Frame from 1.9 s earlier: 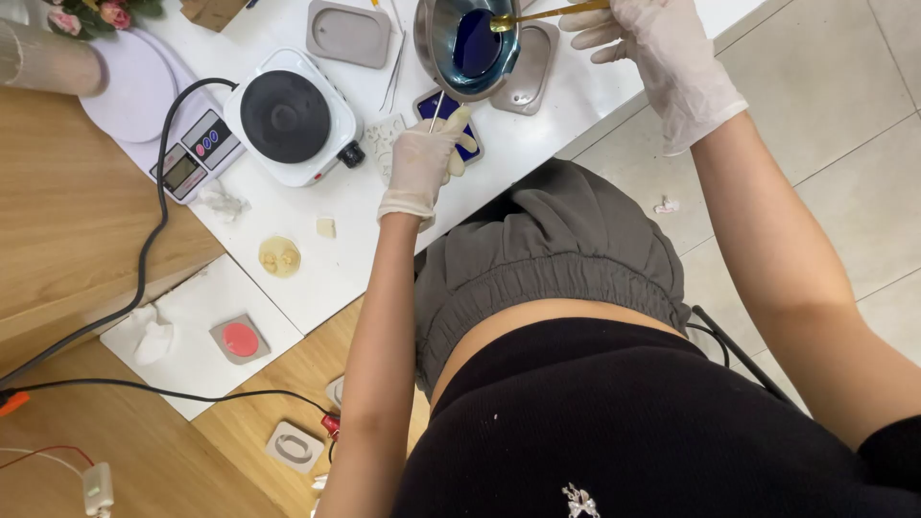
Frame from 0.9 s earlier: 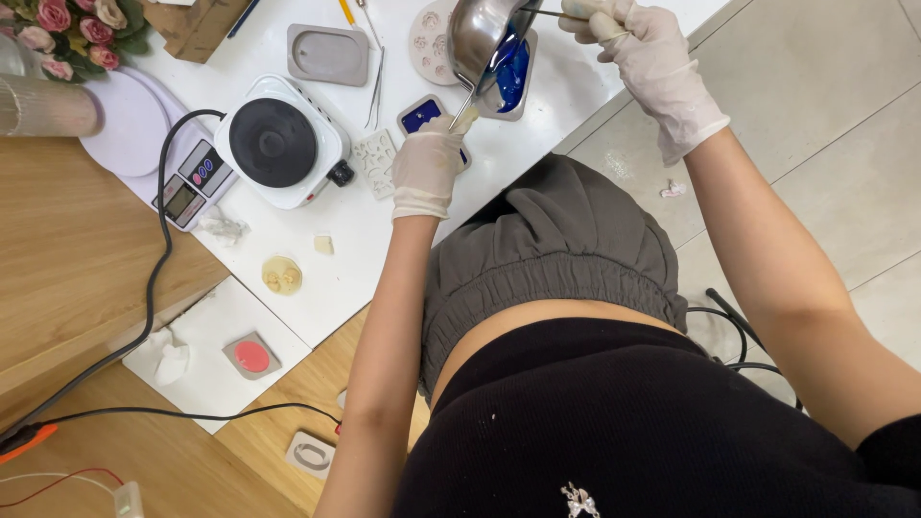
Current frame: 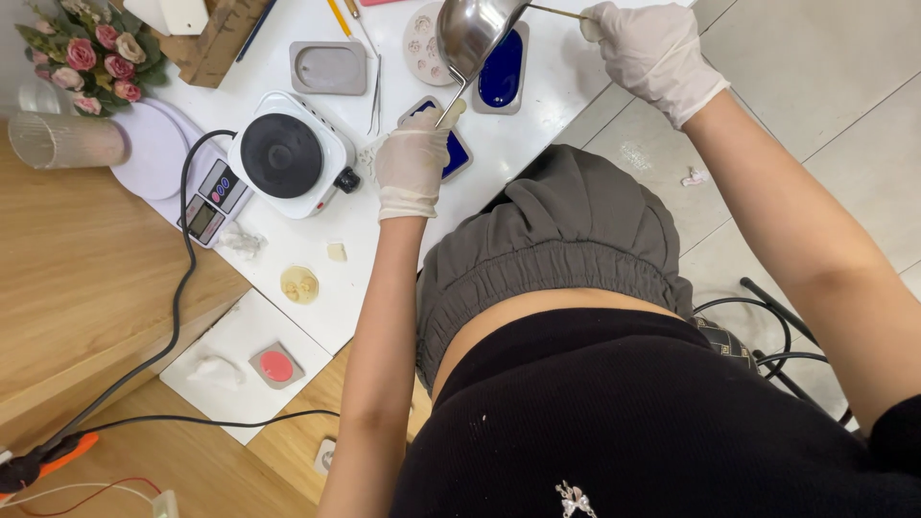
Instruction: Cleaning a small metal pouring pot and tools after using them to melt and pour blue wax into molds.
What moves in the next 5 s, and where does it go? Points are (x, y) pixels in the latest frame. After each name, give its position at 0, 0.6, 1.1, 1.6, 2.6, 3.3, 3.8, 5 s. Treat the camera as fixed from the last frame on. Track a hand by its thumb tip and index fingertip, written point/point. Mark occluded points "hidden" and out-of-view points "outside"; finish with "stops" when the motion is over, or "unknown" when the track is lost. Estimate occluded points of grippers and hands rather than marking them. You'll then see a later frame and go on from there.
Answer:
long gold spoon: (554, 11) (561, 28) (559, 34) (551, 28) (552, 37) (549, 56) (556, 22) (552, 38)
left hand: (439, 126)/(438, 129) (438, 128)/(441, 123) (442, 116)/(444, 118) (443, 109)/(437, 108) stops
right hand: (609, 43)/(598, 36) (610, 56)/(596, 47) (610, 50)/(593, 39) (602, 53)/(589, 41) (601, 58)/(593, 50) (607, 83)/(587, 78) (610, 51)/(598, 51) (607, 57)/(590, 47)

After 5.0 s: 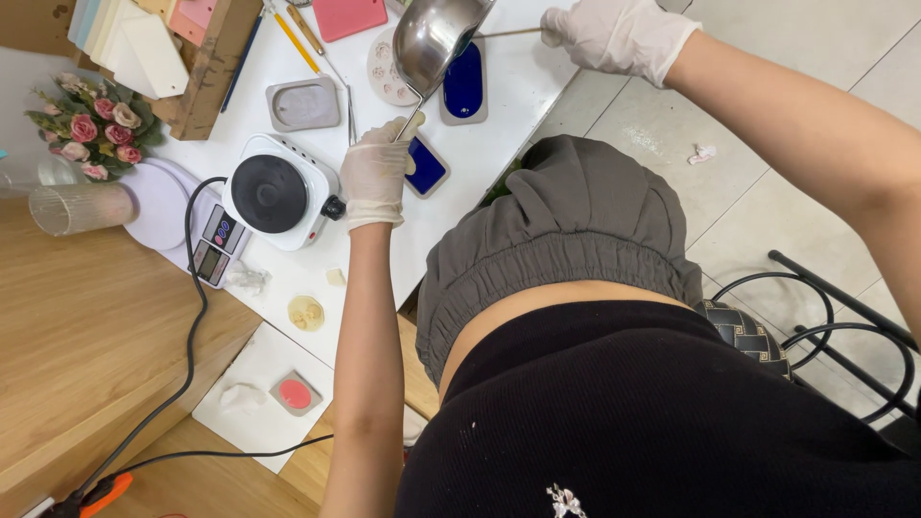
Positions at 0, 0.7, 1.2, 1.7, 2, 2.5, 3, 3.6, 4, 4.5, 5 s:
small steel pouring pot: (436, 42) (444, 41) (454, 41) (443, 37) (440, 37) (406, 44) (399, 49) (389, 48) (387, 47) (392, 49) (402, 45)
long gold spoon: (511, 32) (517, 49) (518, 60) (515, 38) (513, 35) (511, 24) (508, 24) (507, 40) (507, 32) (512, 51) (514, 54)
left hand: (413, 127)/(409, 123) (427, 125)/(418, 138) (436, 122)/(428, 136) (424, 120)/(417, 117) (420, 116)/(415, 125) (413, 115)/(424, 141) (411, 120)/(422, 146) (403, 117)/(416, 142) (401, 115)/(417, 139) (402, 118)/(414, 142) (410, 116)/(414, 139)
right hand: (571, 38)/(552, 31) (572, 65)/(553, 62) (546, 78)/(550, 70) (575, 44)/(562, 49) (574, 33)/(559, 22) (580, 36)/(563, 34) (583, 39)/(557, 41) (574, 43)/(556, 48) (562, 43)/(556, 47) (571, 52)/(560, 51) (574, 59)/(559, 48)

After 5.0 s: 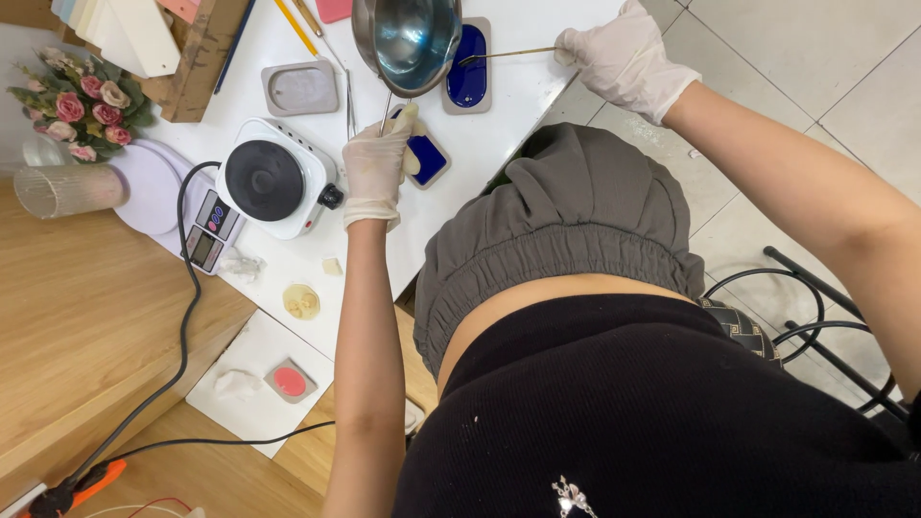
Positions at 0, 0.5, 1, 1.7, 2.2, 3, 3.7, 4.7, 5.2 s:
small steel pouring pot: (407, 37) (404, 29) (378, 43) (405, 34) (350, 111) (286, 309) (309, 290) (341, 352) (335, 347)
long gold spoon: (520, 52) (536, 56) (521, 52) (472, 39) (361, 149) (339, 258) (391, 34) (281, 194) (281, 194)
small crumpled stained tissue: (240, 266) (240, 266) (240, 266) (240, 266) (240, 266) (240, 266) (240, 266) (240, 266) (285, 286)
left hand: (414, 110)/(416, 134) (411, 111)/(420, 126) (398, 109)/(416, 133) (417, 136)/(421, 138) (402, 190)/(431, 207) (351, 340)/(387, 329) (370, 320)/(401, 312) (390, 370)/(422, 352) (386, 360)/(411, 344)
right hand: (579, 60)/(564, 48) (595, 68)/(579, 70) (588, 58)/(574, 62) (552, 38)/(542, 50) (440, 105)/(456, 122) (398, 194)/(370, 199) (460, 44)/(474, 35) (307, 237)/(289, 241) (284, 295)/(279, 288)

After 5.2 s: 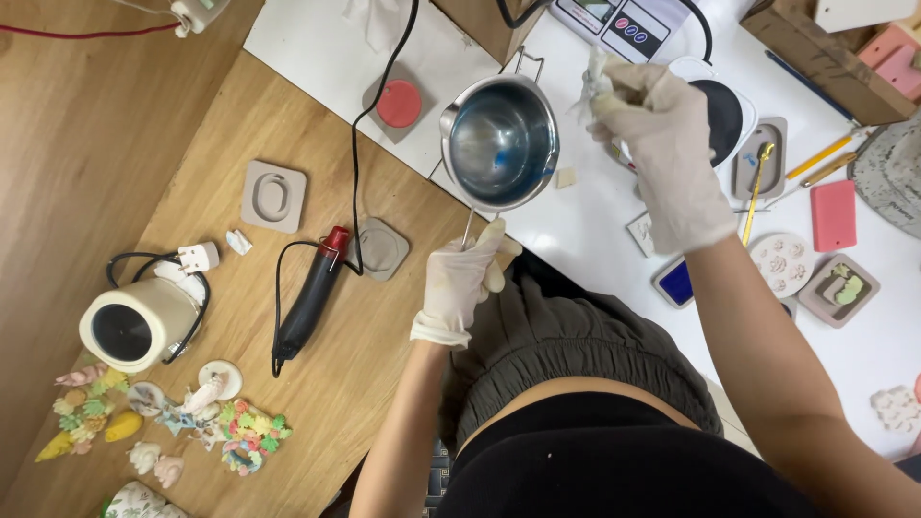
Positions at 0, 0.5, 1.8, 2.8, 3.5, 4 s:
small steel pouring pot: (499, 142) (597, 117) (613, 144) (629, 150) (612, 143) (601, 142)
small crumpled stained tissue: (596, 89) (566, 111) (635, 141) (667, 194) (721, 214) (698, 208)
left hand: (498, 225)/(510, 250) (572, 228)/(568, 256) (536, 256)/(549, 237) (564, 237)/(560, 239) (586, 226)/(577, 262) (578, 227)/(572, 261)
right hand: (595, 96)/(595, 82) (570, 131)/(553, 116) (645, 155)/(650, 140) (669, 207)/(662, 195) (738, 216)/(733, 189) (732, 202)/(729, 220)

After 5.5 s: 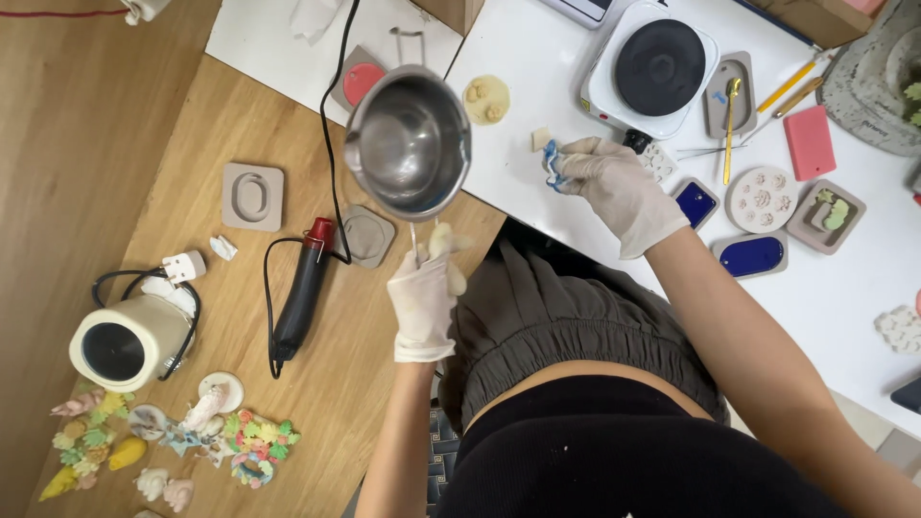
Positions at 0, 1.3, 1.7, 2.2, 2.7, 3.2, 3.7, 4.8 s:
small steel pouring pot: (407, 142) (484, 134) (517, 114) (562, 116) (557, 114) (560, 119) (588, 156) (561, 377)
small crumpled stained tissue: (555, 165) (583, 130) (506, 109) (556, 148) (552, 170) (549, 189) (613, 170) (754, 335)
left hand: (443, 232)/(465, 245) (494, 223)/(502, 249) (520, 223)/(521, 242) (533, 223)/(544, 216) (510, 230)/(529, 216) (518, 231)/(522, 214) (550, 254)/(570, 244) (617, 427)/(656, 439)
right hand: (564, 164)/(562, 159) (577, 130)/(600, 110) (514, 128)/(511, 104) (550, 162)/(556, 157) (575, 154)/(570, 150) (554, 180)/(548, 173) (625, 160)/(605, 136) (783, 327)/(770, 322)

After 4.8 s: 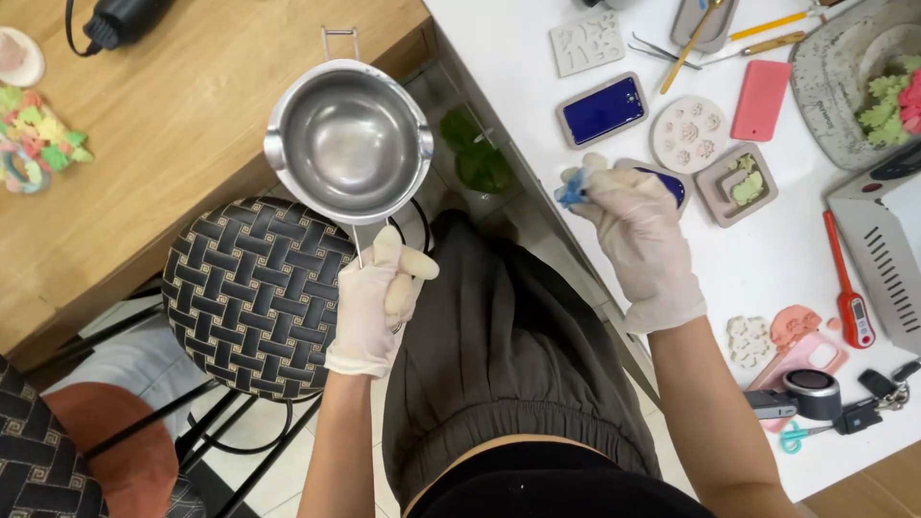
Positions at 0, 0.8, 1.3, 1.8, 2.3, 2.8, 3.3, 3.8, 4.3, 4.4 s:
small steel pouring pot: (348, 141) hidden hidden (406, 208) (353, 102) outside outside outside outside outside
white tissue: outside outside outside outside outside outside outside outside (725, 47) (723, 49)
right hand: (606, 182)/(597, 176) (484, 158)/(479, 155) (483, 138)/(480, 137) (482, 189)/(483, 184) (453, 126)/(437, 128) outside outside outside (730, 74)/(766, 74) (726, 75)/(759, 81)

